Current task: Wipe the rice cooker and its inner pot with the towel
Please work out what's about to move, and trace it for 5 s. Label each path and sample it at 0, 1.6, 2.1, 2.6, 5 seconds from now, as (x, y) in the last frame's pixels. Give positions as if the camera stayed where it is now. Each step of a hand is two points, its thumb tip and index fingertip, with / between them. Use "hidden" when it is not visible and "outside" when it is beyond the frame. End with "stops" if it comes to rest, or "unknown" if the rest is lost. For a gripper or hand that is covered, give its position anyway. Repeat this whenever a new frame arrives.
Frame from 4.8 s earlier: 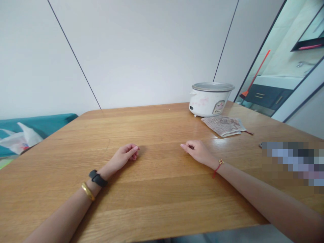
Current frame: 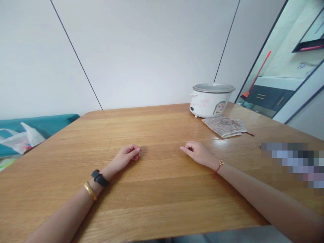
white rice cooker with inner pot: (211, 101) hidden hidden (140, 114) (102, 109)
left hand: (142, 150)/(139, 155) (142, 150)/(140, 157) (152, 134)/(149, 131) (130, 109)/(115, 102) unknown

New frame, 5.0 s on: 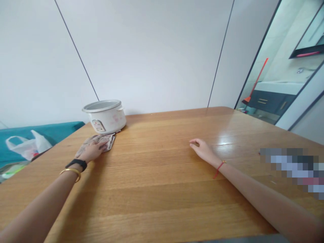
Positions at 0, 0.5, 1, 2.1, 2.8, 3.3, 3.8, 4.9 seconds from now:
right hand: (191, 144)/(190, 143) (192, 142)/(190, 143) (211, 135)/(209, 137) (204, 139)/(203, 142) (201, 143)/(199, 144) (194, 144)/(188, 143) (191, 147)/(185, 141) (197, 144)/(203, 150)

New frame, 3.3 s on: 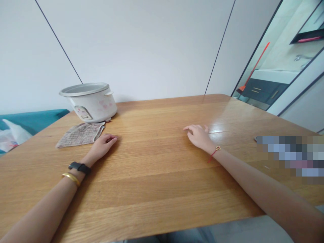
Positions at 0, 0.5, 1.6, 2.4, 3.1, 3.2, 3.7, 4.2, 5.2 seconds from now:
left hand: (118, 138)/(117, 140) (120, 139)/(117, 134) (122, 142)/(120, 137) (123, 143)/(124, 141) (119, 142)/(116, 144) stops
right hand: (190, 132)/(184, 131) (187, 135)/(181, 129) (193, 132)/(198, 138) (192, 133)/(197, 138) (190, 133)/(195, 137) (190, 133)/(195, 137) (190, 133)/(195, 138) (191, 132)/(197, 138) (192, 135)/(197, 141)

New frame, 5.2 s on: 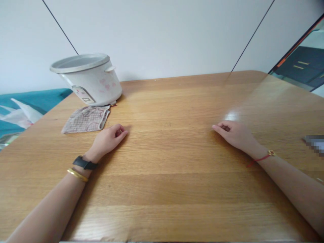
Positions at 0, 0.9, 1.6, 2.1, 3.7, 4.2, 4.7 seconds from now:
white rice cooker with inner pot: (91, 80) (91, 80) (91, 80) (91, 80) hidden hidden (151, 73)

